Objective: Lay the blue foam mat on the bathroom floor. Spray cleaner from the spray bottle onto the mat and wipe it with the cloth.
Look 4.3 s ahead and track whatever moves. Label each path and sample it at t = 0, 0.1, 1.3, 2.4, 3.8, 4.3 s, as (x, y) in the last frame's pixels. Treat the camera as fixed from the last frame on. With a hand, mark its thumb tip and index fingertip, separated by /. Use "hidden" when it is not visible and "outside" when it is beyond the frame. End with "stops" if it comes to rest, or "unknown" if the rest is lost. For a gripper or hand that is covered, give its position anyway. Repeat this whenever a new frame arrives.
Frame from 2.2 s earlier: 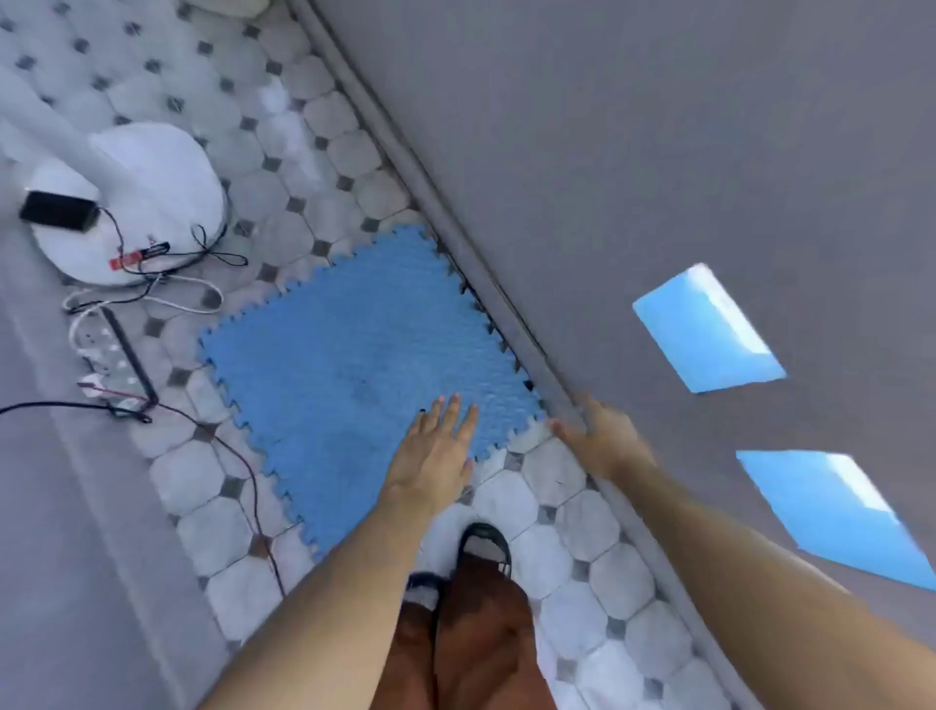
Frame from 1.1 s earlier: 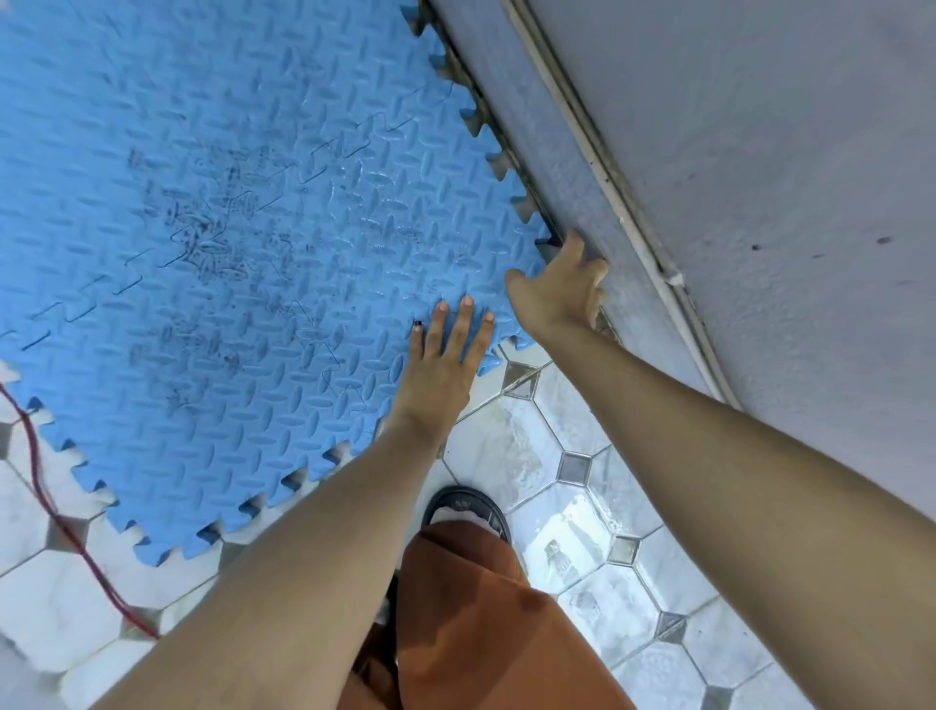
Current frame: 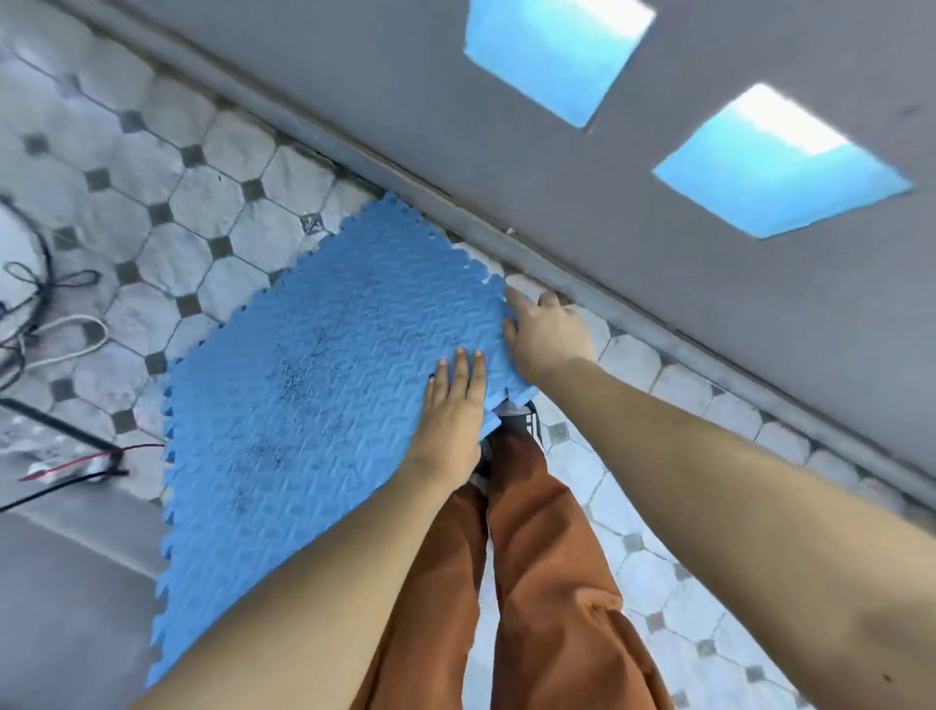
blue foam puzzle mat: (322, 395) (350, 403) outside (779, 609) (802, 607) (802, 607)
left hand: (459, 420)/(473, 345) (489, 460)/(518, 379) outside (699, 573)/(741, 546) unknown
right hand: (512, 315)/(512, 287) (563, 350)/(561, 336) outside (691, 704)/outside unknown

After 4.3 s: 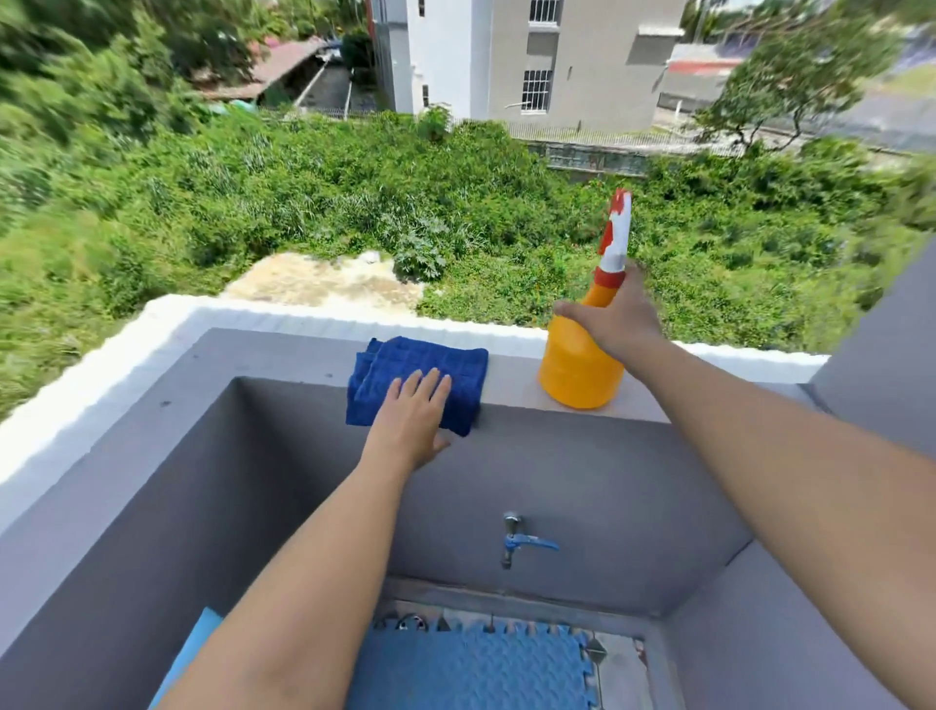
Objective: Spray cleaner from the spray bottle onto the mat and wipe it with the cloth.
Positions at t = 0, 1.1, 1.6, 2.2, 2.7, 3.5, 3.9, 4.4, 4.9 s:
dark blue cloth: (418, 381) outside outside outside outside outside outside outside outside
orange spray bottle: (585, 344) outside outside outside outside outside outside outside outside
left hand: (450, 432)/(445, 364) outside outside outside outside outside outside outside outside
right hand: (560, 290)/(627, 258) outside outside outside outside outside outside outside outside

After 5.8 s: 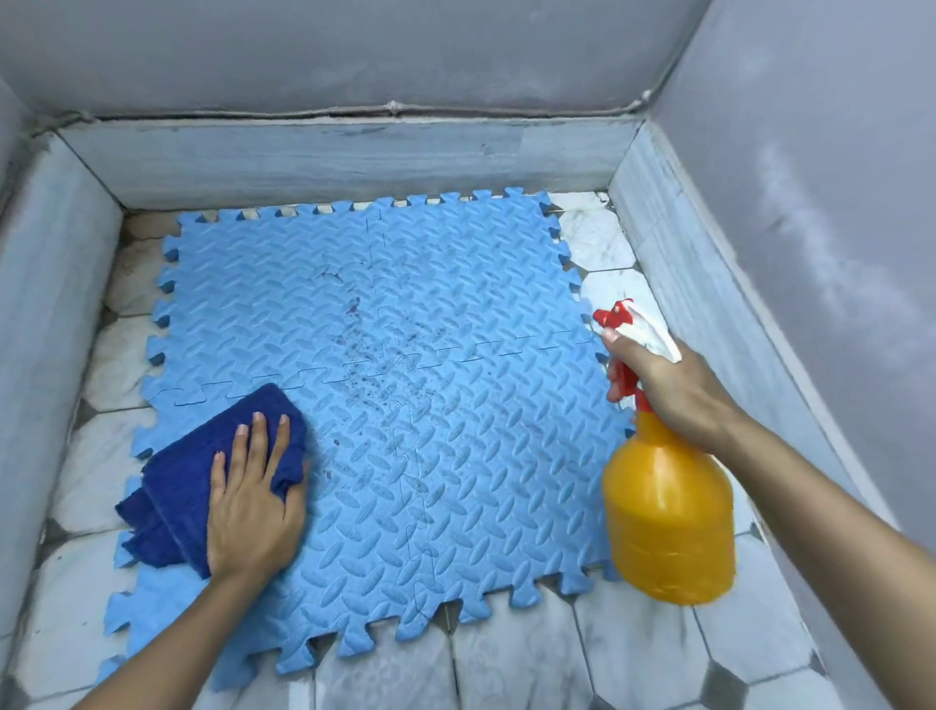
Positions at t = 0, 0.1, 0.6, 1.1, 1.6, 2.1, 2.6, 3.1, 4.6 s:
dark blue cloth: (215, 476) (216, 476) (219, 479) (281, 479) (397, 470) (474, 480) (407, 464) (375, 461) (263, 258)
orange spray bottle: (667, 498) (705, 536) (701, 700) (713, 625) (718, 598) (777, 561) (747, 557) stops
left hand: (299, 468)/(275, 420) (300, 468)/(274, 421) (296, 467)/(271, 416) (355, 456)/(334, 404) (469, 463)/(457, 407) (544, 505)/(533, 440) (462, 483)/(456, 426) (431, 498)/(427, 437) (292, 254)/(271, 216)
right hand: (602, 330)/(606, 380) (625, 361)/(631, 413) (586, 546)/(604, 591) (654, 484)/(659, 528) (754, 484)/(736, 512) (891, 550)/outside (795, 375)/(845, 277) (486, 375)/(485, 331) (504, 356)/(514, 326)

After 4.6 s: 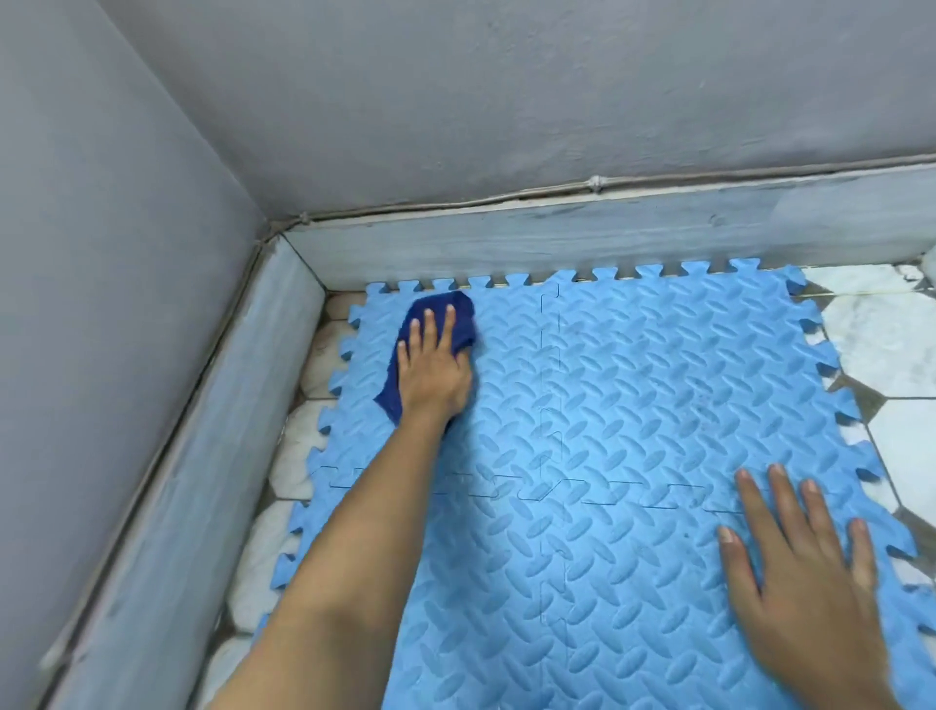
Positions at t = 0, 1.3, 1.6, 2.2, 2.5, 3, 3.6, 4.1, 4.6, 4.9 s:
dark blue cloth: (430, 351) (799, 325) (805, 397) (530, 602) (264, 689) (607, 609) (859, 519) (879, 606) (865, 603) (855, 450)
left hand: (459, 348)/(443, 306) (761, 356)/(767, 305) (743, 431)/(756, 376) (584, 547)/(600, 477) (335, 684)/(356, 591) (597, 538)/(612, 463) (814, 475)/(841, 420) (813, 661)/(873, 602) (801, 676)/(856, 599) (780, 420)/(798, 364)
right hand: (730, 534)/(745, 478) (831, 509)/(813, 450) (835, 511)/(815, 453) (662, 599)/(684, 539) (667, 613)/(689, 534) outside/(911, 651) outside outside outside outside

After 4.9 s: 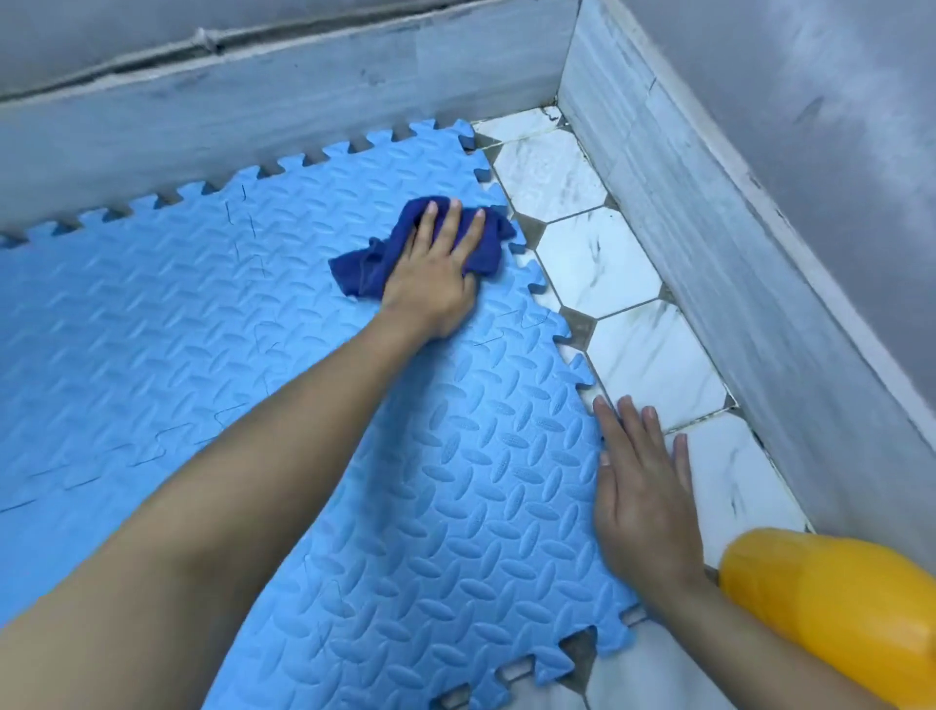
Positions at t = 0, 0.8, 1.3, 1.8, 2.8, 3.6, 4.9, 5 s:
dark blue cloth: (424, 249) outside (72, 538) hidden hidden hidden (144, 234) (283, 184)
left hand: (470, 265)/(472, 209) (156, 481)/(120, 420) (266, 512)/(254, 441) outside unknown
right hand: (610, 459)/(601, 401) (486, 429)/(509, 375) (347, 410)/(343, 347) unknown

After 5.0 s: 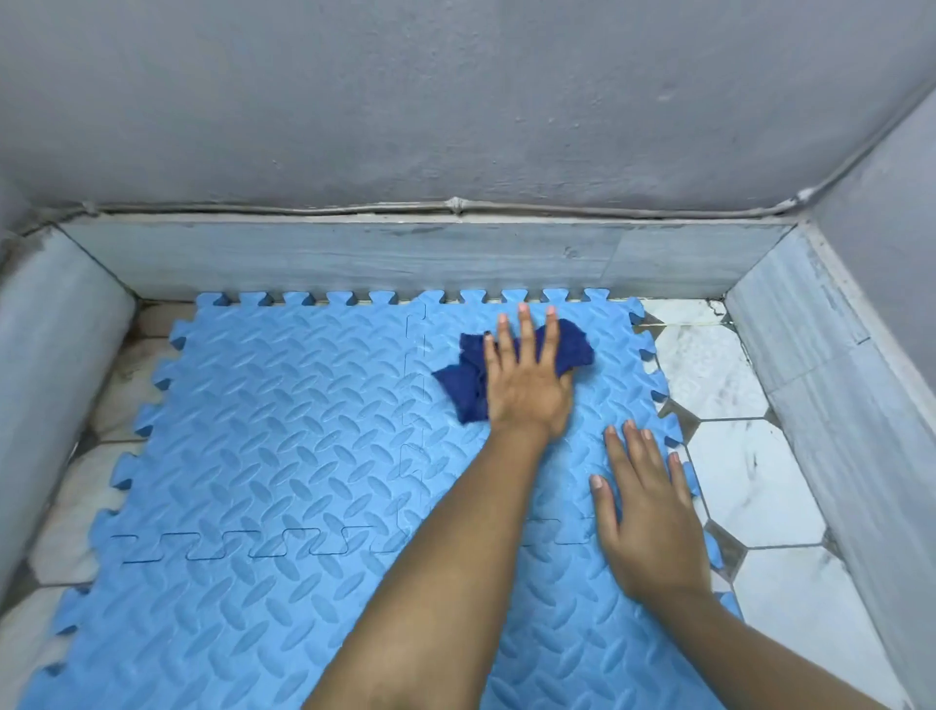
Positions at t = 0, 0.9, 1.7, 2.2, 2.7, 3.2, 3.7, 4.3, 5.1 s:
dark blue cloth: (512, 366) (366, 356) outside outside (597, 405) (675, 434) (267, 494) (585, 551) (708, 648)
left hand: (569, 365)/(548, 307) (398, 364)/(397, 316) outside outside (614, 391)/(615, 348) (686, 456)/(702, 413) (295, 440)/(275, 395) (576, 479)/(582, 429) (693, 568)/(703, 506)
right hand: (601, 477)/(610, 432) (606, 475)/(615, 428) (604, 484)/(616, 439) (719, 671)/(709, 604) (724, 671)/(706, 597) (735, 675)/(712, 598) (731, 670)/(717, 600) (728, 675)/(717, 600) outside

